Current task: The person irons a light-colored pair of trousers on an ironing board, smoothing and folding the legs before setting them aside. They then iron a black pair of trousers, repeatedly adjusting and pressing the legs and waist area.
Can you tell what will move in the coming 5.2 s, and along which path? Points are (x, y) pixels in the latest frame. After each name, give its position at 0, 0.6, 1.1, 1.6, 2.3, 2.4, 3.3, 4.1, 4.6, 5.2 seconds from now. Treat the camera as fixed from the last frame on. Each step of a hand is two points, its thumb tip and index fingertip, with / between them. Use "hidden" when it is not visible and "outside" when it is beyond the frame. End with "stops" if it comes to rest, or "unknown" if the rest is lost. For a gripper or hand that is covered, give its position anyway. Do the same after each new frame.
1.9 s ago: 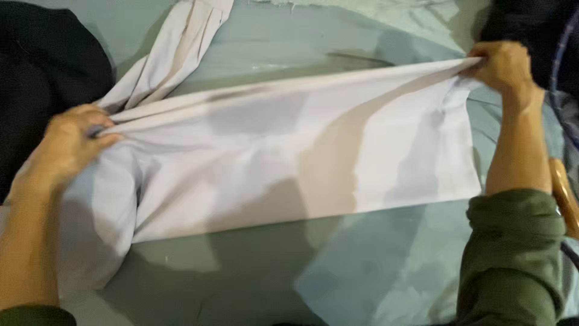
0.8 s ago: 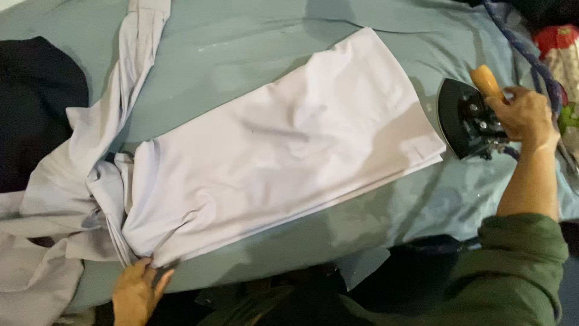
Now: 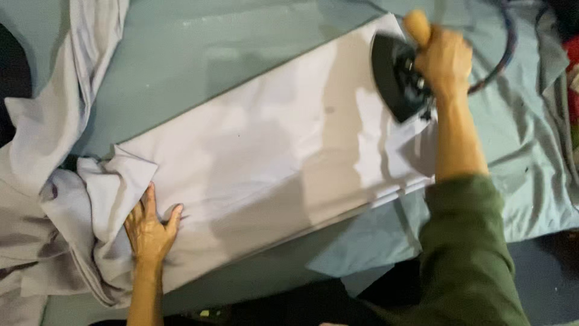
light grey long-sleeved garment: (231, 181) (231, 181) (192, 182) (204, 170) (210, 165) (204, 167) (202, 180) (209, 144) (170, 174) (176, 160)
black iron with wooden handle: (407, 74) (329, 196) (304, 206) (495, 155) (507, 163) (507, 161) (381, 40) (463, 265) stops
left hand: (182, 209)/(150, 184) (189, 224)/(169, 202) (128, 249)/(99, 242) (139, 250)/(102, 257) (128, 254)/(111, 256) (134, 246)/(107, 267) (156, 266)/(119, 289) (158, 224)/(126, 238) (153, 234)/(113, 257) (263, 195)/(259, 195)
right hand: (427, 48)/(427, 35) (335, 165)/(323, 145) (316, 168)/(310, 154) (508, 113)/(532, 109) (509, 109)/(528, 107) (519, 111)/(535, 90) (436, 15)/outside (416, 129)/(427, 140) (291, 148)/(288, 137) (319, 69)/(327, 69)

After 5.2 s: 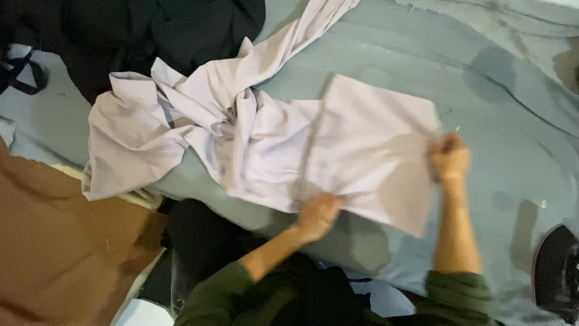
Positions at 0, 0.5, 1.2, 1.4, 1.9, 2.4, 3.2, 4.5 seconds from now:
light grey long-sleeved garment: (285, 149) (357, 185) (305, 164) (301, 151) (335, 177) (326, 197) (337, 189) (328, 194)
left hand: (337, 209)/(333, 208) (426, 244)/(429, 211) (151, 189)/(120, 195) (145, 185)/(140, 189) (121, 158)/(120, 161) (220, 92)/(236, 94) (231, 113)/(229, 104) (205, 148)/(207, 130)
right hand: (434, 137)/(440, 141) (573, 187)/outside (314, 41)/(319, 43) (410, 18)/(406, 13) (506, 54)/(481, 23) (276, 88)/(296, 38) (208, 219)/(201, 193) (227, 265)/(222, 244)

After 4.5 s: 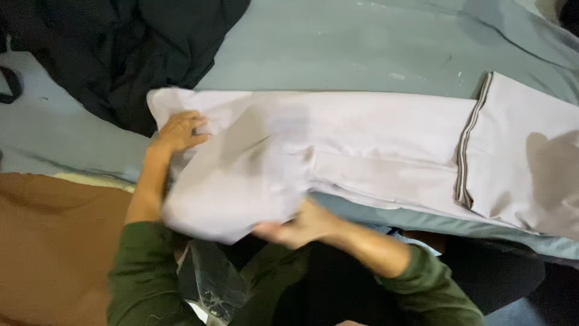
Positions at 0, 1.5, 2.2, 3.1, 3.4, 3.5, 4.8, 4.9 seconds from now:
light grey long-sleeved garment: (344, 154) (378, 144) (376, 154) (375, 150) (373, 149) (375, 146) (368, 149) (369, 149)
left hand: (209, 133)/(208, 114) (254, 189)/(255, 183) (263, 172)/(257, 153) (231, 188)/(225, 188) (224, 198)/(218, 201) (229, 189)/(223, 191) (271, 203)/(268, 184) (271, 200)/(266, 189)
right hand: (267, 232)/(257, 214) (440, 107)/(431, 97) (422, 172)/(413, 152) (360, 141)/(348, 130) (401, 158)/(404, 147) (430, 170)/(428, 162) (427, 163)/(435, 159) (418, 157)/(431, 149)

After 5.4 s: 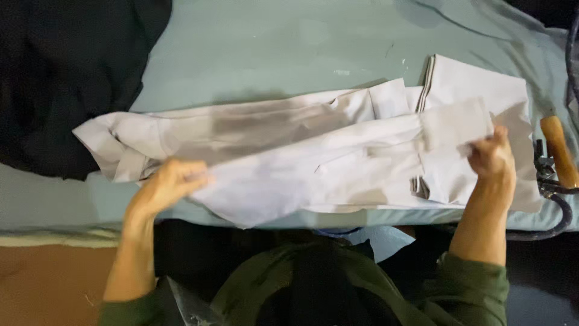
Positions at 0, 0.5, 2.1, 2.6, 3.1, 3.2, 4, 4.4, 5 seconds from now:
light grey long-sleeved garment: (326, 149) (328, 150) (301, 144) (301, 144) (301, 144) (301, 144) (301, 144) (301, 144) (298, 157)
black iron with wooden handle: (554, 161) (554, 161) (509, 142) (288, 167) (321, 179) (311, 170) (309, 140) (502, 158) (515, 154)
left hand: (211, 181)/(206, 185) (143, 178)/(112, 181) (253, 175)/(240, 149) (220, 156)/(216, 133) (212, 150)/(210, 132) (197, 143)/(196, 128) (147, 145)/(142, 134) (193, 139)/(189, 134) (360, 170)/(361, 174)
right hand: (465, 135)/(464, 120) (389, 108)/(393, 112) (520, 147)/(528, 133) (295, 159)/(287, 152) (332, 178)/(321, 172) (326, 164)/(314, 155) (313, 125)/(305, 108) (515, 148)/(521, 131) (422, 159)/(426, 138)

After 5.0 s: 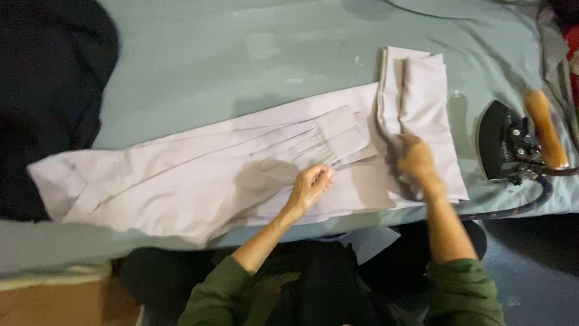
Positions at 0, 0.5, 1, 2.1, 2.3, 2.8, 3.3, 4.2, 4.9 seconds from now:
light grey long-sleeved garment: (267, 168) (267, 166) (247, 161) outside outside (31, 297) stops
black trousers: hidden hidden hidden hidden hidden (41, 59) (276, 157) (322, 135) (251, 157)
left hand: (333, 173)/(337, 176) (298, 114)/(303, 100) (85, 180)/(81, 179) unknown
right hand: (401, 151)/(402, 129) (347, 162)/(341, 141) (385, 145)/(386, 143) (17, 211)/outside (123, 175)/(106, 163) (376, 173)/(373, 167) (357, 140)/(365, 117) (509, 149)/(496, 134) (391, 165)/(395, 158)

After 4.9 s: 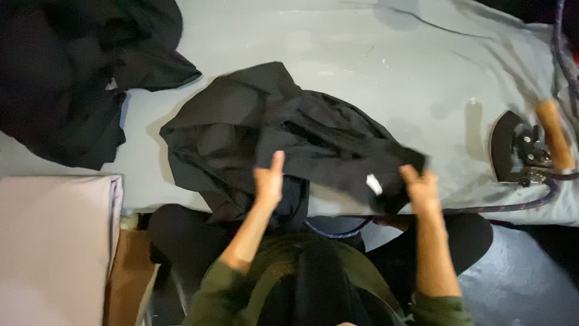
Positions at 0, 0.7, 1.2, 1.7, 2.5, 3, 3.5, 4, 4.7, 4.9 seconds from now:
black iron with wooden handle: (527, 147) (527, 147) (527, 147) (518, 146) (373, 130) (281, 142) (412, 142) (320, 132) (345, 130) (386, 137)
black trousers: (276, 145) (267, 129) outside (316, 76) (313, 84) (311, 86) (315, 90) (311, 79) (306, 88) (307, 94)
left hand: (275, 159)/(273, 172) (218, 100)/(224, 102) outside (238, 154)/(236, 154) (230, 146)/(223, 140) (227, 140)/(224, 140) (225, 137)/(222, 138) (224, 133)/(222, 131) (211, 137)/(214, 136) (209, 145)/(206, 137)
right hand: (406, 168)/(410, 163) (361, 95)/(351, 92) outside (533, 130)/(533, 116) (381, 133)/(376, 125) (284, 146)/(277, 137) (422, 136)/(424, 122) (331, 128)/(327, 123) (354, 128)/(358, 113) (395, 130)/(399, 116)

